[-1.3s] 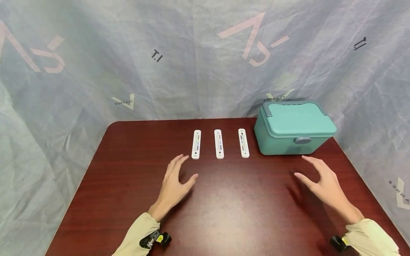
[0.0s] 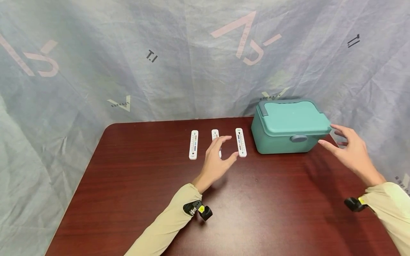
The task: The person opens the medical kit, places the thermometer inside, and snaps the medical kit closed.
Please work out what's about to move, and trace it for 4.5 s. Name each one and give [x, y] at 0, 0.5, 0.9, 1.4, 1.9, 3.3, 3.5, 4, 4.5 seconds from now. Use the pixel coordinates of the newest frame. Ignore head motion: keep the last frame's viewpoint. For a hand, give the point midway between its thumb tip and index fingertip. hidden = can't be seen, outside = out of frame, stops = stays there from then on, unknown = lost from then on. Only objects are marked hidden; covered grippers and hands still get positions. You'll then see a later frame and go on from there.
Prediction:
left hand: [236, 145] [253, 143] [266, 144] [279, 144] [288, 143] [301, 138] [301, 138] [305, 140] [303, 143]
right hand: [328, 133] [327, 123] [326, 121] [321, 122] stops

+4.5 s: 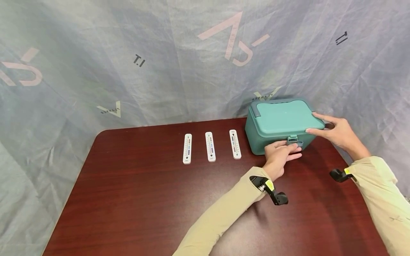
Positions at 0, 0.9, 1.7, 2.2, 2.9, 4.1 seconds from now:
left hand: [296, 143] [281, 147] [264, 136] [261, 134] [264, 131] [266, 127]
right hand: [313, 121] [315, 122] [318, 123] [321, 125] [320, 126] [323, 121]

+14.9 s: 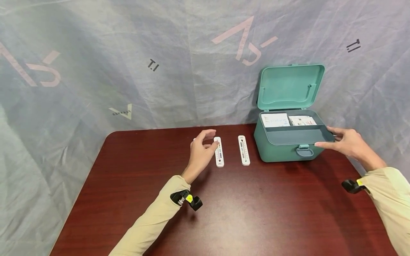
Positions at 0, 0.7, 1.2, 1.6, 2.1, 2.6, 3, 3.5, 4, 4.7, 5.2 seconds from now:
left hand: [217, 137] [210, 143] [205, 148] [201, 152] [198, 155] [197, 158] [196, 159] [197, 159] [195, 162] [195, 161] [198, 157]

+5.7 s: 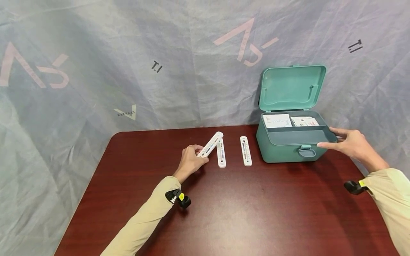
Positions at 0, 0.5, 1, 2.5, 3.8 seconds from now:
white thermometer: [210, 145] [217, 143] [226, 139] [253, 129] [275, 126]
left hand: [206, 155] [212, 152] [219, 148] [245, 137] [263, 131]

